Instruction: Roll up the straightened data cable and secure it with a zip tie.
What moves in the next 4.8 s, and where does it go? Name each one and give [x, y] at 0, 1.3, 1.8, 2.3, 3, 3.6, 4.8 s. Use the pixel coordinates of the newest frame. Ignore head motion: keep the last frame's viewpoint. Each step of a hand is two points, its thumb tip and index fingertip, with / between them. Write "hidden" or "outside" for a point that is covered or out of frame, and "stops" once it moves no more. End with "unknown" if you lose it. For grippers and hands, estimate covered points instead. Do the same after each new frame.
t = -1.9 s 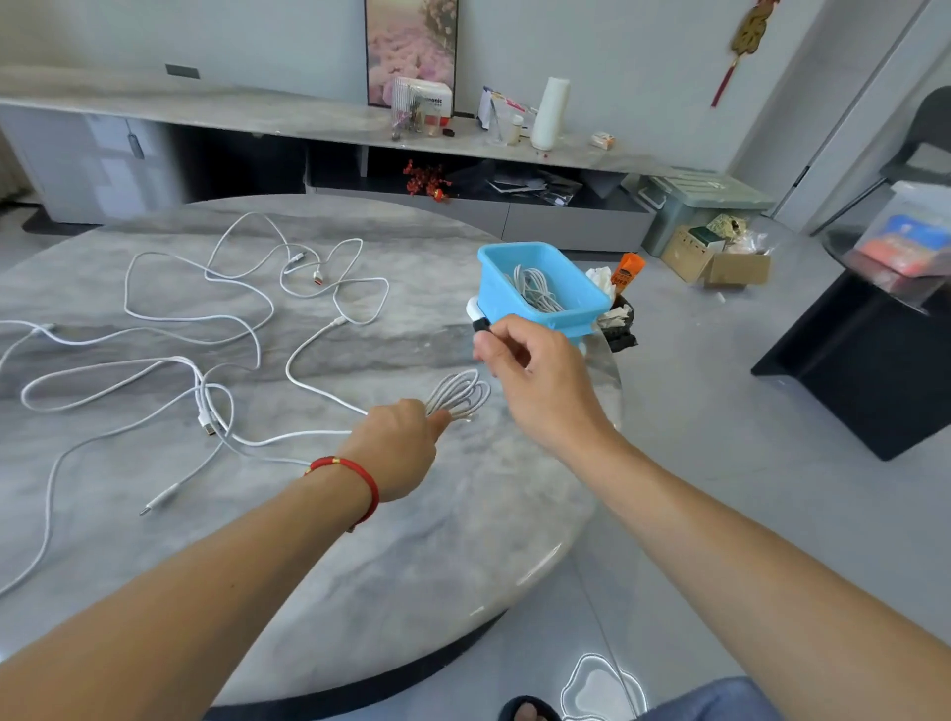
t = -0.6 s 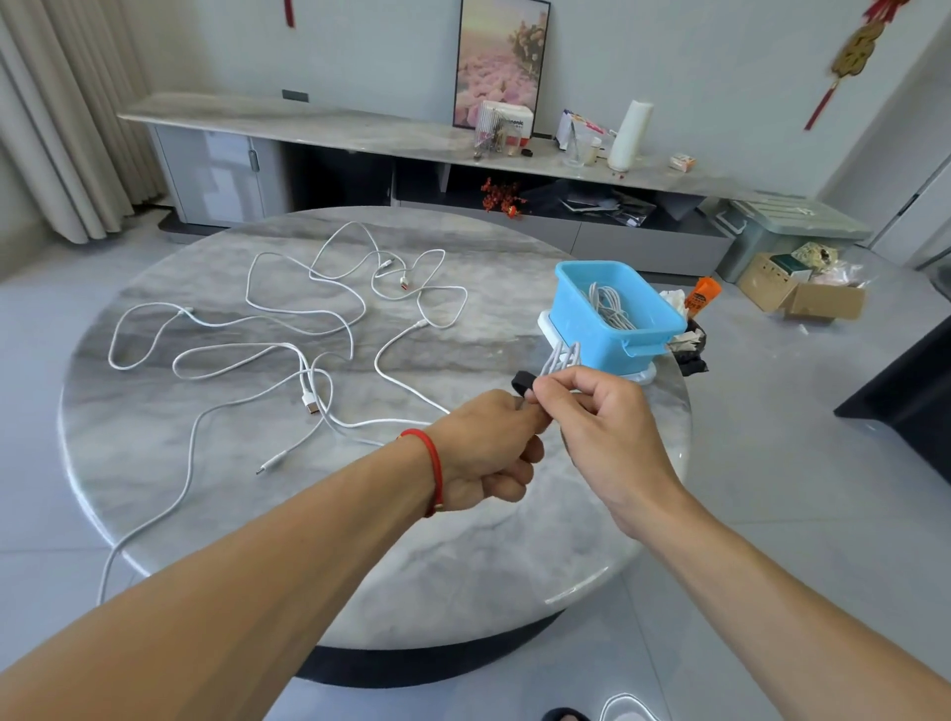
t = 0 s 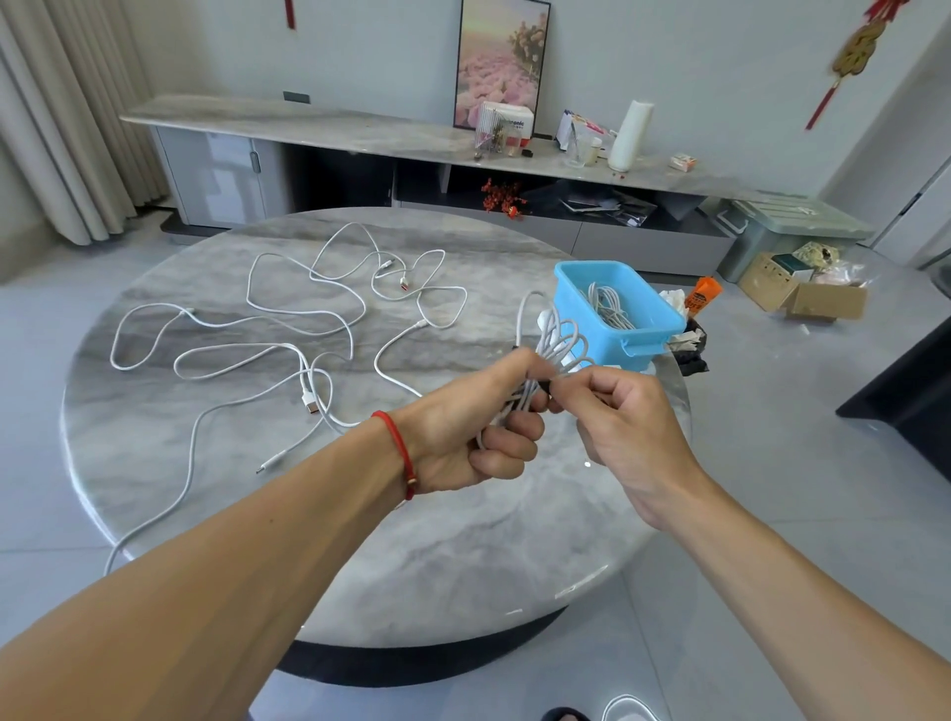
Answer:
coiled white data cable: [538, 372] [545, 392] [530, 366] [537, 359] [608, 402] [555, 492] [523, 458]
black cable tie strap: [544, 387] [533, 390] [522, 379] [527, 365] [579, 419] [530, 467] [519, 455]
left hand: [559, 377]/[542, 406] [525, 340]/[539, 435] [510, 334]/[517, 402] [507, 321]/[516, 396] [586, 372]/[574, 449] [554, 478]/[495, 502] [510, 455]/[511, 461]
right hand: [555, 383]/[555, 411] [542, 386]/[533, 420] [543, 385]/[528, 391] [559, 371]/[550, 384] [585, 421]/[552, 401] [540, 459]/[520, 455] [536, 431]/[516, 425]

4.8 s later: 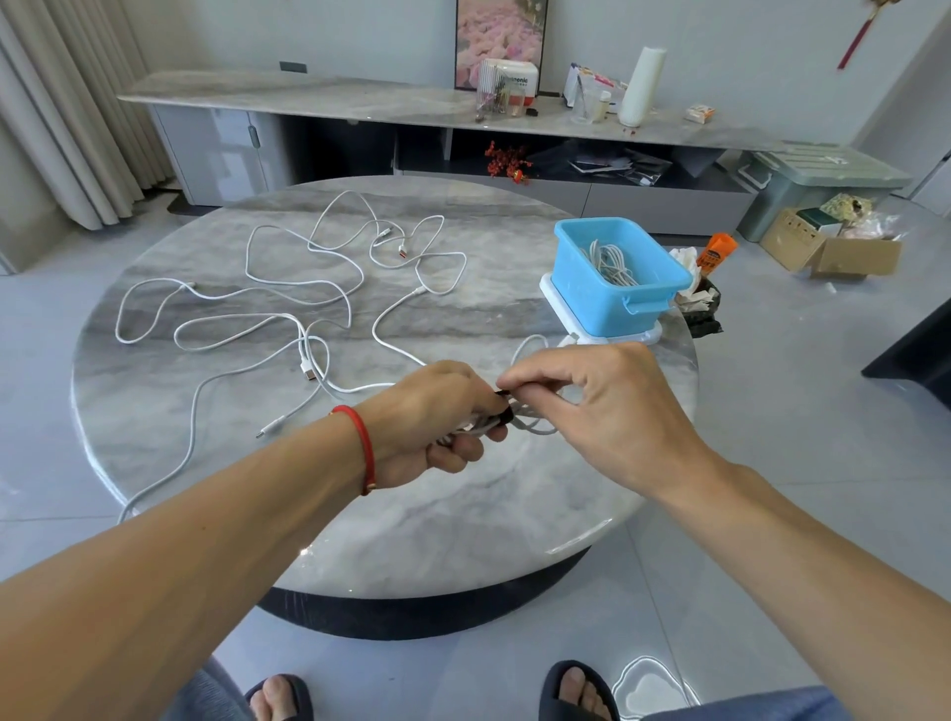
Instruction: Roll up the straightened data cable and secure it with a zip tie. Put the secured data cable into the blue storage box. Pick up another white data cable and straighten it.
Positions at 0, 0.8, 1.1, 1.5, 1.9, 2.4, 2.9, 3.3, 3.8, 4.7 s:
coiled white data cable: [508, 412] [478, 371] [479, 385] [520, 331] [633, 228] [608, 251] [605, 260] stops
black cable tie strap: [505, 409] [482, 365] [487, 382] [532, 330] [643, 228] [611, 253] [605, 260] stops
long white data cable: [275, 357] [275, 357] [275, 357] [275, 357] [275, 357] [275, 357] [275, 357] [363, 367] [332, 446] [401, 359]
left hand: [499, 411]/[498, 416] [479, 375]/[491, 368] [476, 378]/[489, 391] [513, 299]/[542, 342] [542, 264]/[562, 295] [537, 260]/[559, 280] [535, 270]/[551, 282] [386, 321]/[403, 327] [316, 489]/[301, 464] [357, 344]/[323, 362]
right hand: [522, 384]/[500, 378] [509, 372]/[497, 364] [498, 383]/[500, 374] [539, 335]/[539, 347] [657, 225]/[661, 245] [625, 260]/[618, 256] [651, 261]/[614, 256] [535, 320]/[508, 319] [364, 445]/[372, 449] [509, 403]/[520, 411]

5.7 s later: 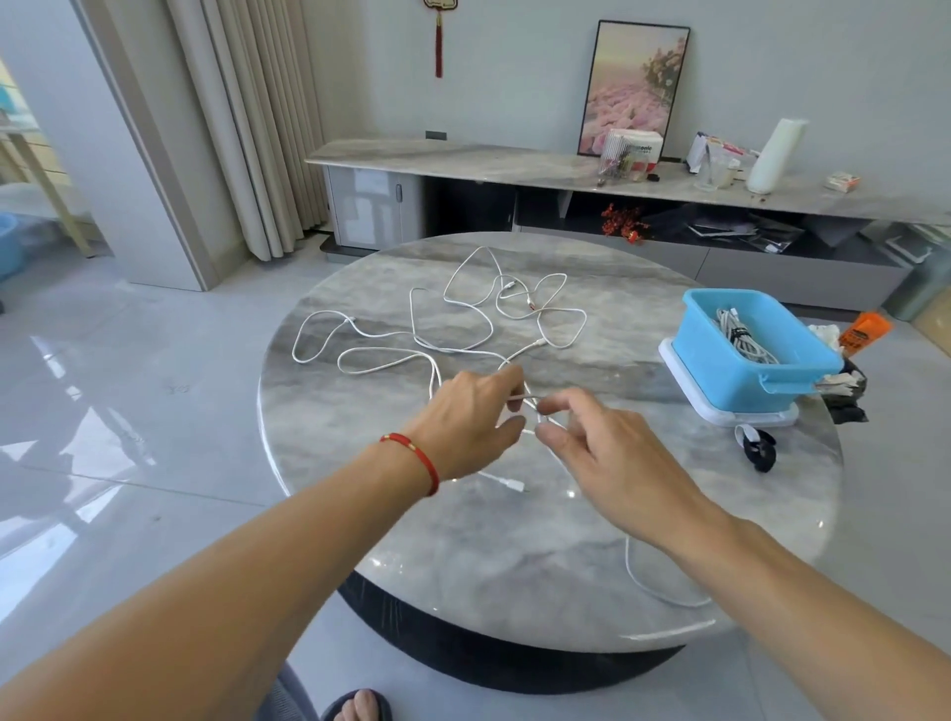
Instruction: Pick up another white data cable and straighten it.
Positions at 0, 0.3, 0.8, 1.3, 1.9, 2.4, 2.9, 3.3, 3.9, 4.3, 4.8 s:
long white data cable: [530, 413] [542, 434] [575, 448] [564, 455] [556, 451] [548, 447] [576, 433] [571, 408] [600, 427] [601, 428] [610, 436]
left hand: [519, 414]/[512, 403] [530, 442]/[556, 438] [489, 374]/[491, 390] [512, 362]/[534, 364] [552, 403]/[572, 417] [546, 401]/[542, 417] [575, 428]/[576, 454] [555, 400]/[551, 435] [592, 427]/[580, 457] [591, 439]/[594, 473] [614, 438]/[605, 479]
right hand: [536, 426]/[539, 402] [545, 438]/[558, 458] [648, 392]/[630, 448] [595, 457]/[580, 484] [583, 463]/[569, 490] [579, 462]/[585, 478] [574, 444]/[609, 455] [633, 419]/[628, 439] [648, 390]/[628, 390] [646, 401]/[633, 382] [653, 387]/[619, 381]

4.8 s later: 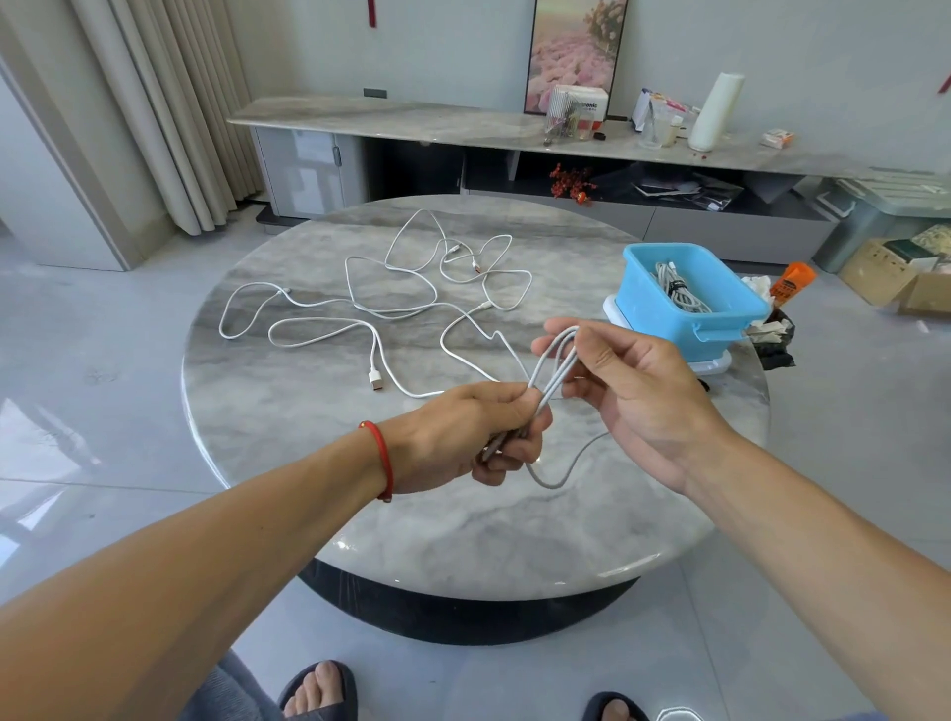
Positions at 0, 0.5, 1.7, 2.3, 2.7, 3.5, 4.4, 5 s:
long white data cable: [544, 389] [537, 374] [517, 430] [528, 384] [537, 382] [548, 378] [457, 345] [521, 446]
left hand: [545, 389]/[536, 431] [533, 373]/[515, 418] [524, 410]/[522, 456] [518, 392]/[512, 431] [527, 388]/[509, 421] [540, 386]/[511, 412] [461, 312]/[461, 353] [522, 430]/[518, 482]
right hand: [580, 335]/[549, 333] [565, 319]/[548, 327] [500, 453]/[526, 420] [571, 368]/[574, 381] [577, 350]/[579, 340] [586, 343]/[578, 349] [509, 447]/[515, 473] [494, 497]/[526, 503]

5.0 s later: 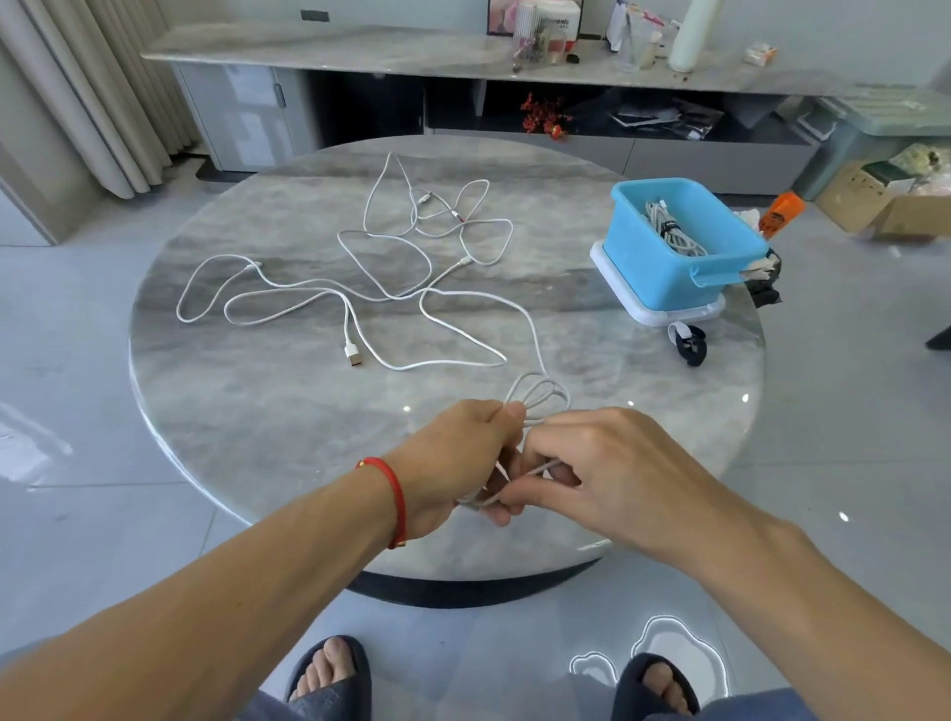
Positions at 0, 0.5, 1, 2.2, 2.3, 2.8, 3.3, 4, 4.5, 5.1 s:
long white data cable: [523, 424] [525, 457] [541, 399] [551, 389] [552, 390] [554, 395] [446, 348] [488, 411] [506, 393] [505, 345]
left hand: [522, 404]/[520, 459] [530, 452]/[530, 483] [547, 404]/[493, 443] [547, 395]/[527, 436] [550, 400]/[530, 440] [566, 425]/[528, 437] [459, 293]/[450, 341] [509, 422]/[533, 455] [557, 394]/[540, 436] [530, 366]/[497, 399]
right hand: [500, 487]/[534, 487] [490, 491]/[550, 441] [581, 400]/[593, 394] [601, 361]/[602, 369] [606, 355]/[608, 364] [604, 352]/[605, 358] [477, 478]/[459, 493] [477, 446]/[503, 437] [519, 423]/[546, 394] [588, 360]/[584, 358]

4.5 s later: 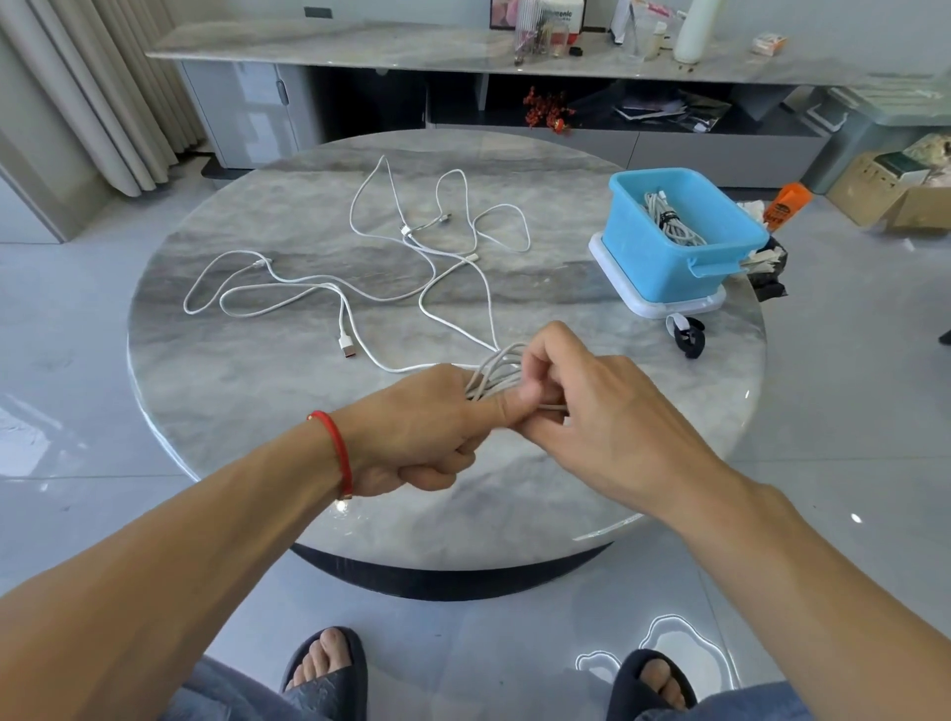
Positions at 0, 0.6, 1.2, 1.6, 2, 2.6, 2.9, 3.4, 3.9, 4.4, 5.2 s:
long white data cable: [490, 381] [489, 331] [518, 368] [521, 374] [515, 387] [521, 396] [481, 340] [422, 337] [470, 373] [502, 416] [507, 410]
left hand: [541, 380]/[525, 424] [512, 352]/[481, 385] [544, 393]/[525, 415] [542, 408]/[507, 428] [540, 419]/[511, 448] [497, 417]/[470, 420] [501, 347]/[485, 389] [440, 315]/[456, 355] [486, 389]/[473, 423] [537, 397]/[484, 458] [527, 390]/[553, 446]
right hand: [503, 410]/[531, 381] [573, 346]/[569, 345] [575, 354]/[560, 357] [576, 353]/[566, 331] [575, 376]/[539, 345] [549, 373]/[543, 376] [554, 333]/[532, 342] [461, 452]/[470, 482] [475, 459]/[490, 461] [496, 421]/[554, 394] [560, 343]/[563, 371]

